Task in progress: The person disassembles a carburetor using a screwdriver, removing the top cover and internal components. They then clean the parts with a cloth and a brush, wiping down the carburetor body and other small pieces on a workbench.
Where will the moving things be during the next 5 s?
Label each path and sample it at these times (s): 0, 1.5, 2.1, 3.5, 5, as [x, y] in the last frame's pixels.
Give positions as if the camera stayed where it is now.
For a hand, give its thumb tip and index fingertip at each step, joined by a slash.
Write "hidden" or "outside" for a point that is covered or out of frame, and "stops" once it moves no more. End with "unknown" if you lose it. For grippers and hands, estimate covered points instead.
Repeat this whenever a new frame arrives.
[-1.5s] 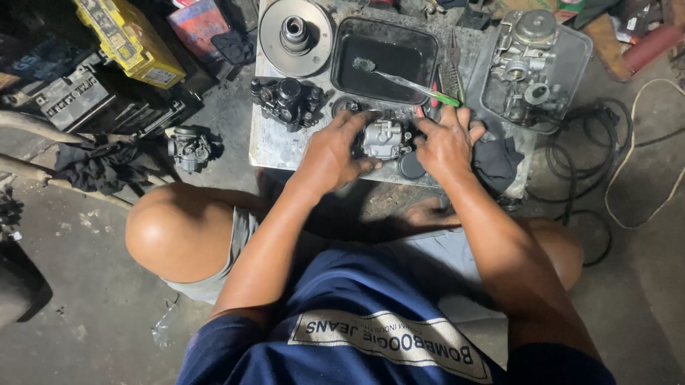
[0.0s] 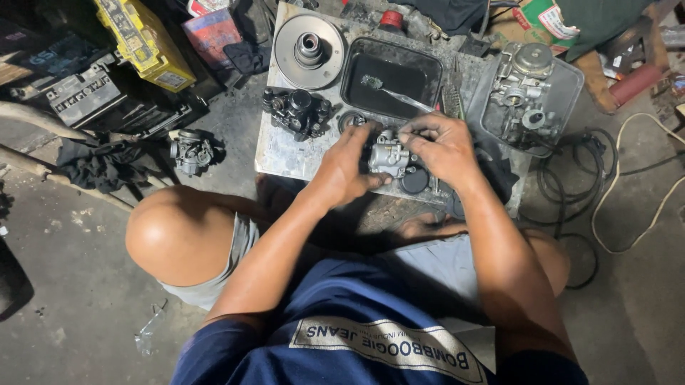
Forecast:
red and black screwdriver: hidden hidden [436, 156] [449, 177] [420, 141]
left hand: [387, 187]/[375, 124] [379, 193]/[381, 134] [386, 177]/[372, 122] [451, 197]/[435, 163] [417, 147]/[400, 128]
right hand: [404, 142]/[406, 133] [389, 150]/[390, 142] [442, 150]/[447, 144] [445, 213]/[448, 203] [448, 164]/[441, 152]

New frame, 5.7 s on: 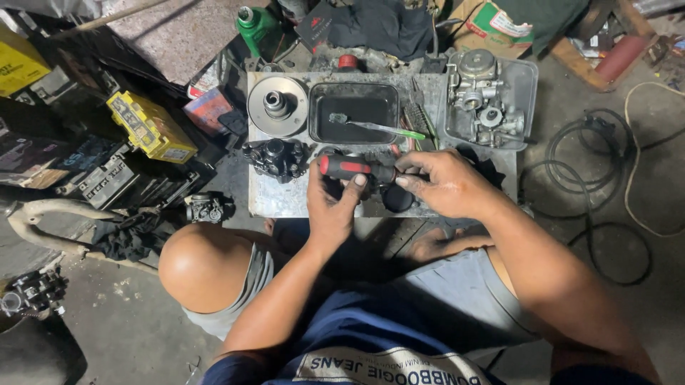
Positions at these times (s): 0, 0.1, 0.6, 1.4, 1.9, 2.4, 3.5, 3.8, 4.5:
red and black screwdriver: [370, 170] [370, 170] [367, 169] [367, 170] [364, 167] [362, 169] [364, 162] [363, 162] [357, 159]
left hand: [363, 177]/[346, 167] [364, 176]/[347, 168] [362, 175]/[346, 165] [358, 173]/[343, 165] [347, 172]/[335, 164] [346, 169]/[337, 163] [349, 176]/[333, 165] [347, 176]/[333, 164] [333, 171]/[324, 161]
right hand: [404, 182]/[398, 176] [404, 183]/[397, 176] [403, 182]/[397, 177] [402, 181]/[395, 174] [400, 179]/[396, 173] [397, 180]/[403, 174] [415, 168]/[421, 159] [448, 134]/[444, 131] [470, 124]/[458, 127]

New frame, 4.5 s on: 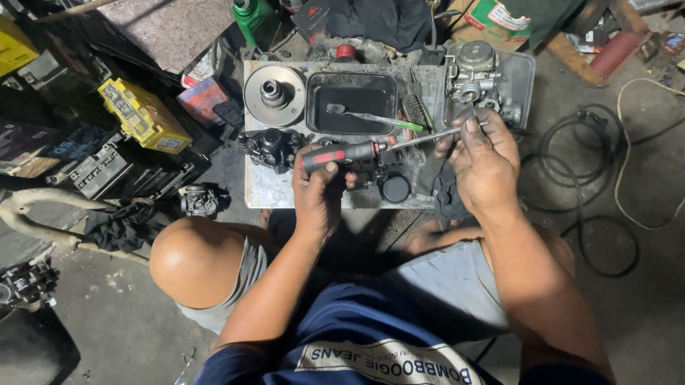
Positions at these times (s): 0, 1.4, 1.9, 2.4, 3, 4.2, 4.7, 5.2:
red and black screwdriver: [358, 152] [359, 155] [349, 144] [414, 106] [400, 125] [378, 164] [365, 170] [367, 180]
left hand: [333, 164]/[324, 154] [338, 170]/[326, 154] [344, 149]/[332, 134] [351, 186]/[329, 139] [375, 192]/[348, 150] stops
right hand: [472, 119]/[460, 122] [445, 137]/[443, 137] [378, 176]/[370, 156] [408, 133]/[399, 113] [376, 151]/[381, 128] [354, 180]/[408, 124] [365, 183]/[380, 151] [363, 194]/[371, 149]

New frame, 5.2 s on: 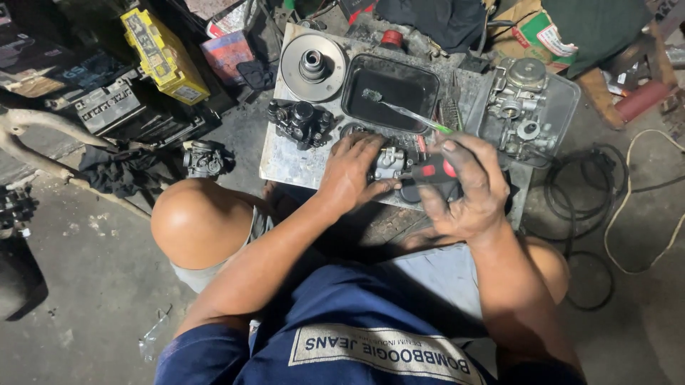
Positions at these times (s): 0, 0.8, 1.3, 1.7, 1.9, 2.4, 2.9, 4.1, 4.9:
right hand: [416, 184]/[440, 140] [421, 175]/[440, 143] [415, 175]/[439, 141] [424, 178]/[442, 137] [414, 172]/[442, 136] stops

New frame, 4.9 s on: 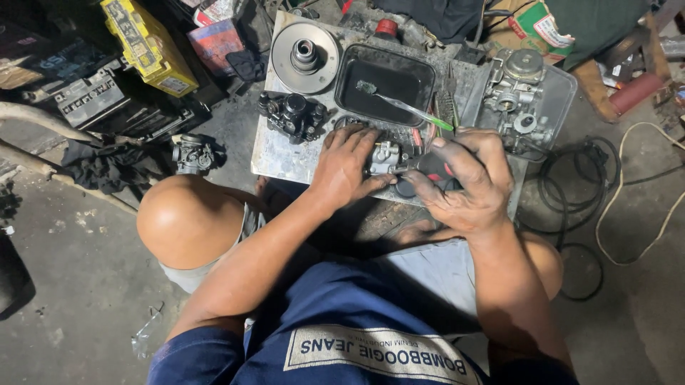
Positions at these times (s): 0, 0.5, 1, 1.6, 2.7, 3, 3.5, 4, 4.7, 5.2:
red and black screwdriver: [426, 165] [428, 165] [425, 160] [432, 157] [426, 163] [422, 161] [453, 150] [452, 128] [428, 122] [420, 128]
left hand: [390, 182]/[378, 131] [389, 182]/[378, 130] [391, 182]/[379, 130] [392, 182]/[378, 132] [394, 181]/[379, 132] [394, 180]/[378, 132] [391, 173]/[373, 120] stops
right hand: [409, 168]/[435, 136] [415, 169]/[432, 137] [416, 167]/[436, 132] [418, 167]/[450, 125] [407, 172]/[440, 139] [404, 168]/[438, 137] [433, 161]/[453, 134] [426, 135]/[464, 102] [405, 129]/[435, 100] [397, 134]/[441, 100]

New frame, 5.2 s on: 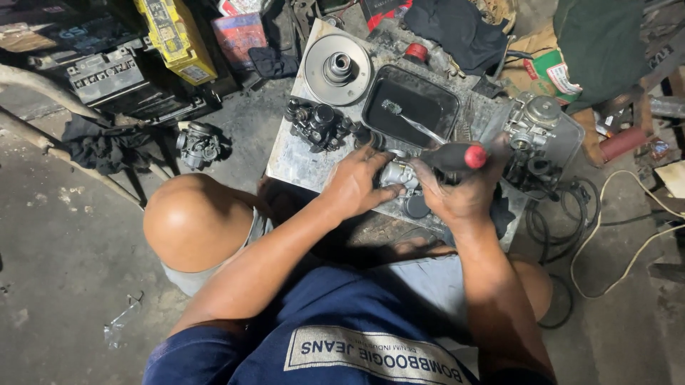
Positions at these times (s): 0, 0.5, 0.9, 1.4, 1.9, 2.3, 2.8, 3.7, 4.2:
red and black screwdriver: [444, 158] [451, 158] [451, 170] [456, 159] [457, 156] [449, 155] stops
left hand: [398, 193]/[391, 157] [397, 197]/[389, 156] [401, 197]/[389, 159] [401, 198]/[391, 162] [402, 199]/[390, 166] [402, 197]/[387, 168] stops
right hand: [419, 160]/[470, 137] [446, 174]/[486, 138] [440, 171]/[478, 144] [443, 163]/[496, 126] [444, 161]/[489, 124] [448, 163]/[488, 115] [432, 159]/[474, 119] [435, 158]/[462, 123] [437, 160]/[469, 121]

